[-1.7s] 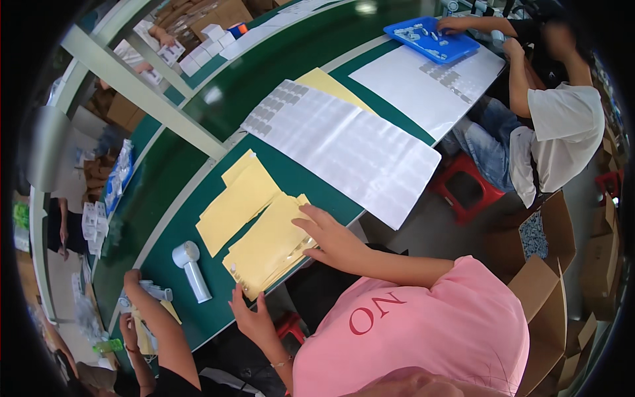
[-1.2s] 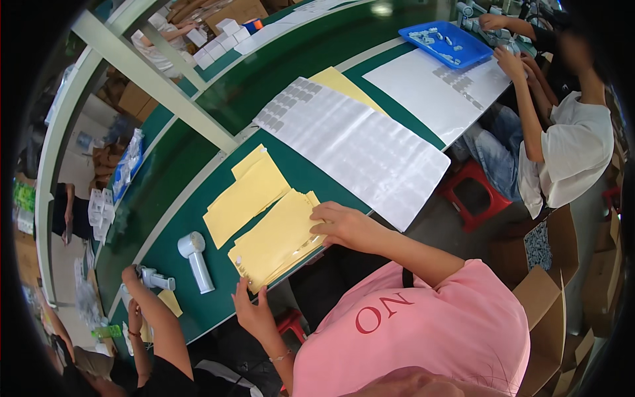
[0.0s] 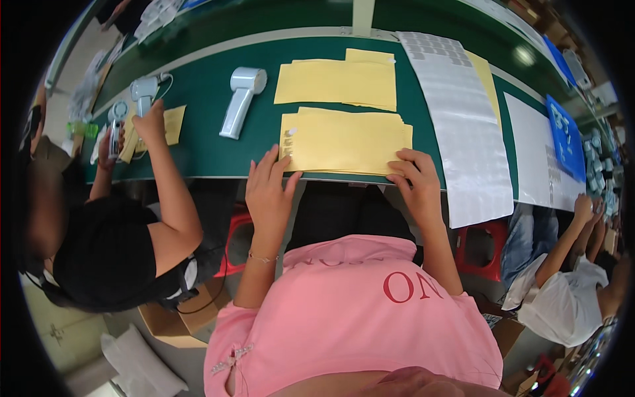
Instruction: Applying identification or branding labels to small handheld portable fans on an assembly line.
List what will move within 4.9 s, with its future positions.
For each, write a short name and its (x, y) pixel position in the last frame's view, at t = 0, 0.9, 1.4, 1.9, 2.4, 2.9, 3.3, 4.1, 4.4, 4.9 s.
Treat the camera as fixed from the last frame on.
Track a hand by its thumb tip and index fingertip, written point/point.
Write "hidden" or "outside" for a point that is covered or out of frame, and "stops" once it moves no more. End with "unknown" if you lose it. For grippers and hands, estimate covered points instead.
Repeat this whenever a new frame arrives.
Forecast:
left hand: (296, 173)/(286, 158) (390, 122)/(382, 114) (392, 120)/(385, 117) (386, 119)/(381, 114) (388, 121)/(381, 120) (388, 122)/(382, 112) (292, 163)/(284, 145) (300, 108)/(304, 106) stops
right hand: (393, 177)/(395, 165) (392, 178)/(399, 160) (391, 176)/(395, 158) (414, 178)/(419, 170) (407, 179)/(406, 173) (406, 179)/(408, 174) (421, 172)/(424, 168) (324, 173)/(323, 171) stops

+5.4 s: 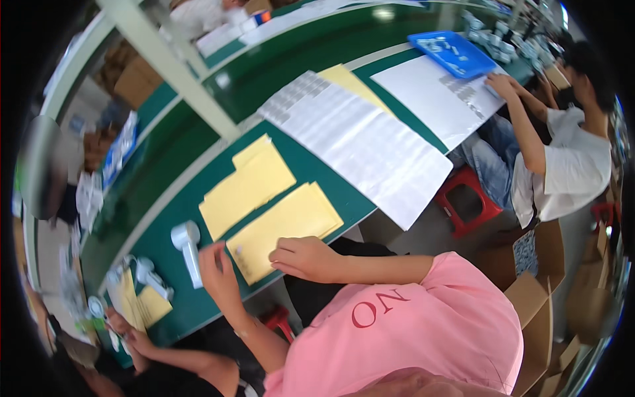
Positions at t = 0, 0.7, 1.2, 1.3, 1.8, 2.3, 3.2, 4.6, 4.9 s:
left hand: (221, 251)/(221, 247) (283, 263)/(281, 262) stops
right hand: (276, 266)/(277, 260) (318, 218)/(320, 215) (317, 219)/(319, 215) (317, 217)/(320, 214) (317, 216)/(321, 214) (316, 215)/(320, 211) (316, 218)/(320, 216) stops

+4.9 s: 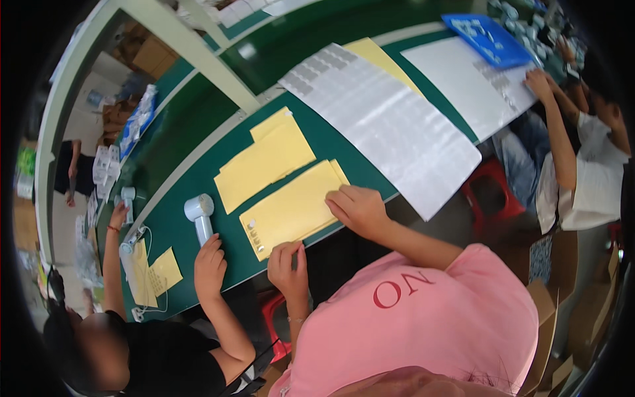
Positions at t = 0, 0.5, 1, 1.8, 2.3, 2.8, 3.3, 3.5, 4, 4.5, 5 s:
light blue handheld fan: hidden hidden hidden hidden (421, 71) (420, 48) (296, 198) (249, 223) (248, 223) (240, 238) (240, 241)
left hand: (300, 246)/(298, 245) (301, 244)/(298, 245) (306, 241)/(302, 241) (292, 254)/(284, 250) (287, 248)/(274, 242) (284, 260)/(273, 254) (290, 178)/(328, 162) (246, 207)/(269, 206) (241, 202)/(276, 185) (233, 210)/(260, 193) (248, 224)/(259, 201)
right hand: (331, 202)/(334, 200) (330, 200)/(333, 196) (335, 196)/(337, 194) (335, 194)/(335, 192) (343, 180)/(340, 173) (423, 59)/(424, 45) (340, 214)/(327, 193) (360, 100)/(358, 99) (356, 55)/(353, 51) (350, 53)/(345, 50) (349, 56)/(347, 53)

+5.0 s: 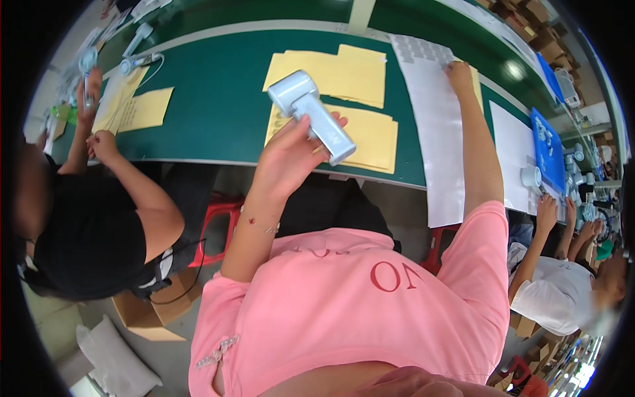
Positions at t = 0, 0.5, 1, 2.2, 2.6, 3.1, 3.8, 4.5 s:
light blue handheld fan: (312, 115) (278, 130) (311, 139) (309, 149) stops
gray label sticker: hidden hidden (350, 201) (352, 181) stops
left hand: (301, 111)/(321, 101) (282, 110)/(310, 114) (304, 118)/(337, 123) (301, 122)/(336, 127) (301, 122)/(336, 127) (298, 123)/(340, 128) (300, 122)/(341, 127) (297, 127)/(339, 128)
right hand: (448, 67)/(449, 64) (448, 114)/(450, 106) (360, 197)/(359, 191) (356, 189)/(358, 178) stops

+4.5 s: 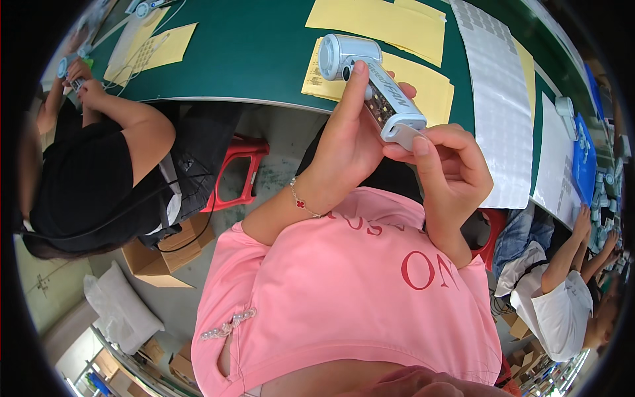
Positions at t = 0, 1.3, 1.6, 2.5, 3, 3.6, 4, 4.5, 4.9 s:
light blue handheld fan: (372, 85) (372, 88) (387, 97) (308, 74) (268, 57) (309, 63) (323, 52) (315, 46) (277, 59)
gray label sticker: (408, 136) (426, 152) (410, 149) hidden hidden hidden hidden hidden hidden
small round white sticker: hidden hidden hidden hidden hidden hidden hidden (341, 65) (354, 55)
left hand: (348, 65)/(396, 76) (348, 77)/(389, 62) (358, 76)/(410, 85) (268, 68)/(333, 52) (264, 45)/(279, 48) (316, 57)/(303, 62) (334, 47)/(312, 50) (328, 39)/(302, 41) (258, 53)/(286, 51)
right hand: (415, 143)/(420, 132) (418, 154)/(454, 133) (423, 147)/(438, 105) (349, 152)/(323, 142) (345, 58)/(350, 54) (352, 65)/(354, 64) (342, 64)/(350, 64) (347, 63)/(349, 63) (357, 53)/(361, 52)

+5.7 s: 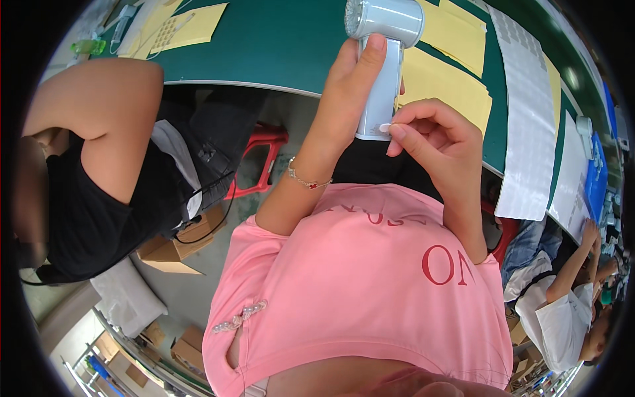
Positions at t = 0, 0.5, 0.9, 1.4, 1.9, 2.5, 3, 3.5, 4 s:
light blue handheld fan: (383, 62) (373, 70) (328, 42) (360, 31) (370, 41) (383, 57) (386, 63) (361, 50) (264, 10)
small round white sticker: (385, 127) (374, 129) (417, 104) (428, 110) (387, 121) (384, 120) (383, 119) (444, 99) hidden
left hand: (371, 28)/(396, 50) (364, 37)/(382, 53) (299, 23)/(348, 35) (341, 5)/(370, 25) unknown
right hand: (397, 128)/(398, 120) (383, 132)/(386, 125) (427, 107)/(429, 101) (436, 110)/(435, 102) (398, 123)/(397, 112) unknown

